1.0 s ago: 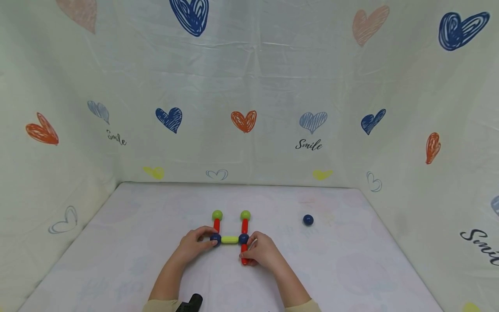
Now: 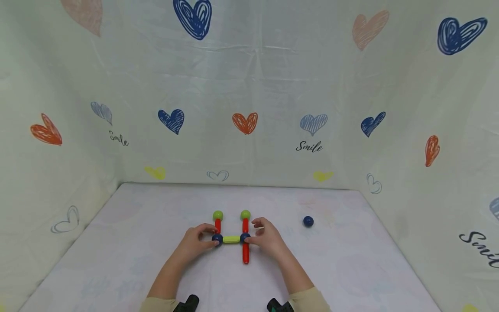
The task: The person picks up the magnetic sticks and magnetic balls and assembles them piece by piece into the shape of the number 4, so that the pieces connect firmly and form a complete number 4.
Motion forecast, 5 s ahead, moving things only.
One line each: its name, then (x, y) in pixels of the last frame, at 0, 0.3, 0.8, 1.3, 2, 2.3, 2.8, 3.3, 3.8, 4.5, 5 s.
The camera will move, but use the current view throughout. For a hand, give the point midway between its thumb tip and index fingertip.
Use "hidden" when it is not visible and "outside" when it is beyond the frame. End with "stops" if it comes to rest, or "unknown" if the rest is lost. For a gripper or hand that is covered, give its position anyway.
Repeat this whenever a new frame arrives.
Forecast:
magnetic stick and ball assembly: (232, 238) (232, 238) (233, 238) (234, 238) (240, 235) (243, 234) (246, 232) stops
left hand: (214, 239) (213, 234) (212, 232) (215, 231) (222, 228) (225, 227) (229, 226) (230, 227) (230, 228) stops
right hand: (246, 234) (244, 232) (242, 232) (242, 231) (249, 229) (255, 227) (271, 223) (286, 221) (299, 220) (304, 222) (304, 223)

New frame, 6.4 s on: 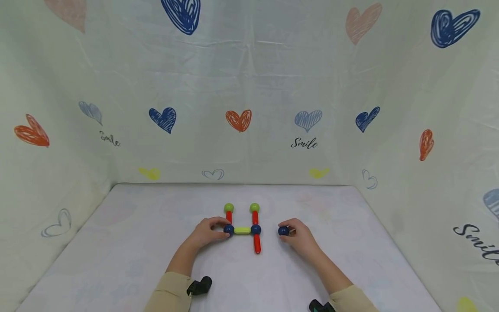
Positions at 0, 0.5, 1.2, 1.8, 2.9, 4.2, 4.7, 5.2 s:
blue magnetic ball: (284, 231) (277, 236) (268, 248) (264, 257) (260, 257) stops
right hand: (278, 235) (271, 240) (262, 253) (258, 262) (255, 264) (251, 260) stops

